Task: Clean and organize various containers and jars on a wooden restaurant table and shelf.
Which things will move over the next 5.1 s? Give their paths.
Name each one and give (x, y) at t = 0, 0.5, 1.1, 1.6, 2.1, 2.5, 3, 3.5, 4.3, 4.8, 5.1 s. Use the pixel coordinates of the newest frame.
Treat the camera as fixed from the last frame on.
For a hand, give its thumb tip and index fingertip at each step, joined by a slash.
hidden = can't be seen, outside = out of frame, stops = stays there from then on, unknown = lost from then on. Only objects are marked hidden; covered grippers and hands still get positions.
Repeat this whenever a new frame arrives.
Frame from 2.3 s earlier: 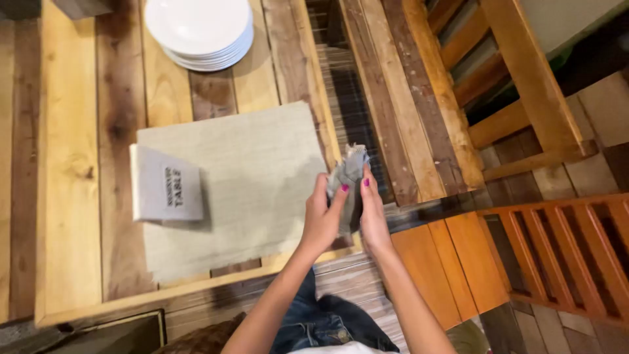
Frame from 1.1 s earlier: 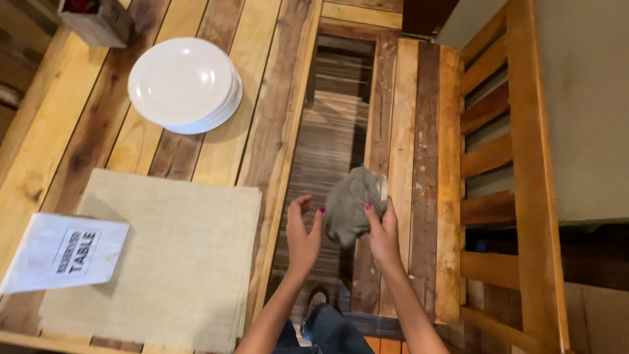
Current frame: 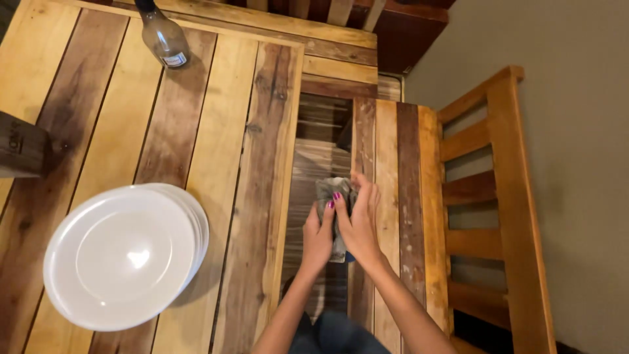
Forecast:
gray striped cloth: (334, 211) (376, 71) outside outside outside outside outside outside outside outside outside
left hand: (330, 205)/(332, 199) (373, 78)/(374, 78) outside outside outside outside outside outside outside outside outside
right hand: (342, 196)/(354, 174) (384, 66)/(382, 48) outside outside outside outside outside outside outside outside outside

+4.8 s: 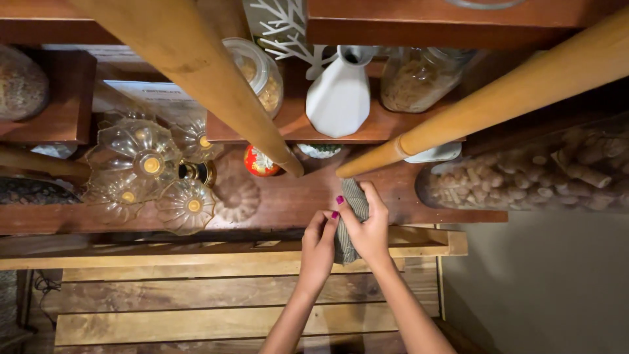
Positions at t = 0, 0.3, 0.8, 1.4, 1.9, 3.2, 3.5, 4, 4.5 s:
gray striped cloth: (351, 218) (347, 211) (344, 200) (331, 189) (341, 194) (341, 198) (341, 197) (343, 216) (349, 227)
white ceramic vase: (339, 96) (339, 96) (339, 96) (339, 96) (339, 96) (285, 190) (284, 195) (281, 207) (287, 213)
left hand: (334, 217)/(339, 223) (331, 207)/(336, 213) (326, 200)/(332, 205) (313, 196)/(321, 203) (329, 207)/(325, 203) (326, 191)/(297, 165) (328, 190)/(293, 165) (332, 195)/(290, 171) (339, 199)/(294, 163)
right hand: (341, 200)/(348, 190) (337, 193)/(346, 182) (333, 184)/(342, 175) (318, 178)/(326, 166) (329, 185)/(336, 173) (326, 181)/(356, 144) (324, 179)/(352, 144) (326, 190)/(350, 147) (325, 204)/(353, 154)

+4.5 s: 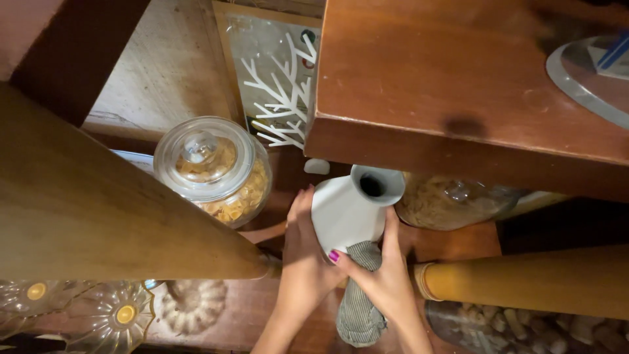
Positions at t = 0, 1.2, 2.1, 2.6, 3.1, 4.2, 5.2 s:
gray striped cloth: (362, 293) outside outside hidden hidden hidden hidden
white ceramic vase: (352, 208) outside hidden hidden hidden hidden hidden
left hand: (352, 251)/(306, 192) outside/(186, 315) outside unknown
right hand: (334, 255)/(377, 199) outside/(316, 292) outside unknown

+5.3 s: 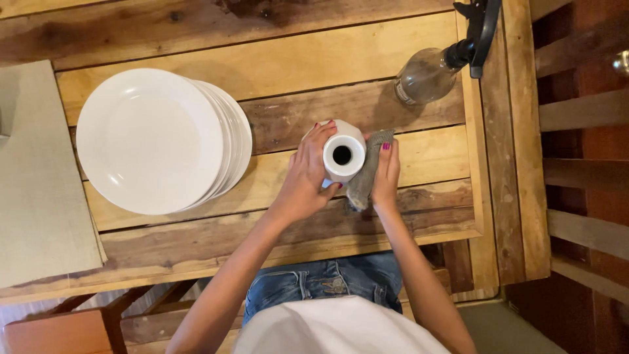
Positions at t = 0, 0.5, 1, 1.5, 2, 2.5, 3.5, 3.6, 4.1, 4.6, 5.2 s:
gray striped cloth: (367, 171) (353, 178) (352, 172) (349, 172) (346, 171) (365, 174) (370, 178) (370, 178) (370, 178) (359, 179) (364, 166)
white ceramic vase: (338, 151) (337, 149) (336, 148) (335, 147) (333, 146) (337, 147) (345, 141) stops
left hand: (336, 186)/(331, 130) (330, 181)/(327, 125) (327, 179)/(326, 125) (332, 175)/(325, 123) (338, 170)/(323, 123) (343, 167)/(323, 122) (355, 163)/(327, 122) (355, 163)/(327, 122) (356, 163)/(326, 123) (354, 164)/(326, 123) (351, 165)/(328, 122)
right hand: (386, 145)/(372, 136) (366, 147)/(369, 146) (369, 144)/(364, 138) (363, 142)/(363, 133) (358, 135)/(357, 130) (376, 139)/(381, 138) (374, 165)/(373, 152) (375, 166)/(374, 152) (374, 163)/(376, 150) (362, 157)/(359, 132) (376, 141)/(369, 127)

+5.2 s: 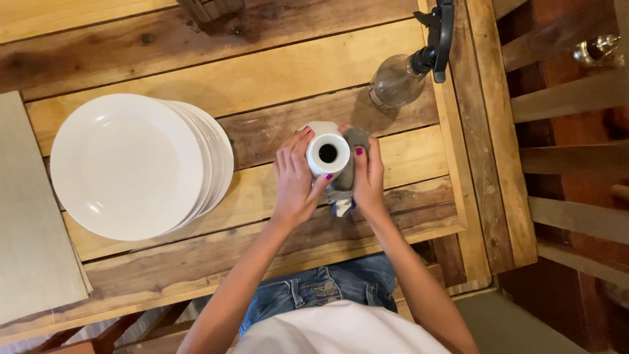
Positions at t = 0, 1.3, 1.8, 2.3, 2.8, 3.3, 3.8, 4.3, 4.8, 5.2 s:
gray striped cloth: (347, 173) (378, 214) (379, 169) (351, 151) (345, 152) (347, 148) (352, 146) (355, 149) stops
white ceramic vase: (324, 150) (318, 168) (318, 168) (318, 167) (321, 157) (321, 153) stops
left hand: (333, 173)/(308, 133) (377, 222)/(359, 175) (383, 208)/(384, 190) (319, 188)/(299, 153) (325, 183)/(317, 131) (329, 181)/(316, 131) (332, 181)/(320, 130) (342, 166)/(339, 136) (340, 167)/(330, 136) (339, 168)/(327, 137)
right hand: (357, 148)/(349, 135) (396, 186)/(386, 177) (363, 215)/(395, 167) (345, 184)/(355, 141) (334, 195)/(350, 139) (340, 188)/(352, 137) (347, 162)/(339, 155) (356, 176)/(361, 158) (356, 165)/(361, 154) (357, 160)/(362, 153)

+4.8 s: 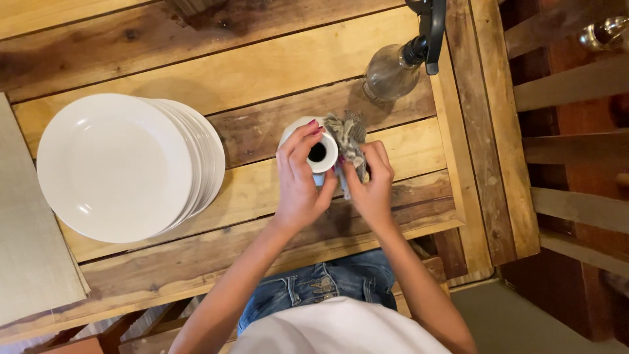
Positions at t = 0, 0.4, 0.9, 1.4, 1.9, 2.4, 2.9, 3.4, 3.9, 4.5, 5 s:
gray striped cloth: (349, 148) (350, 147) (347, 148) (346, 147) (347, 145) (356, 148) (343, 135) (323, 152) (324, 155) (377, 168) (362, 126)
white ceramic vase: (312, 150) (310, 149) (310, 150) (308, 149) (308, 151) (315, 152) (292, 150) (288, 166) (289, 161) (303, 167) (320, 150)
left hand: (330, 165)/(318, 136) (330, 166)/(314, 136) (329, 166)/(314, 139) (333, 164)/(319, 140) (334, 164)/(321, 148) (328, 169)/(318, 135) (322, 158)/(292, 129) (324, 187)/(303, 147) (319, 174)/(300, 145) (320, 192)/(328, 140) (342, 166)/(322, 122)
right hand: (348, 162)/(354, 151) (349, 158)/(354, 150) (347, 163)/(351, 154) (348, 162)/(354, 153) (351, 159)/(355, 151) (357, 157)/(354, 133) (346, 144)/(332, 149) (319, 195)/(314, 158) (337, 170)/(343, 163) (414, 155)/(393, 142) (358, 154)/(349, 137)

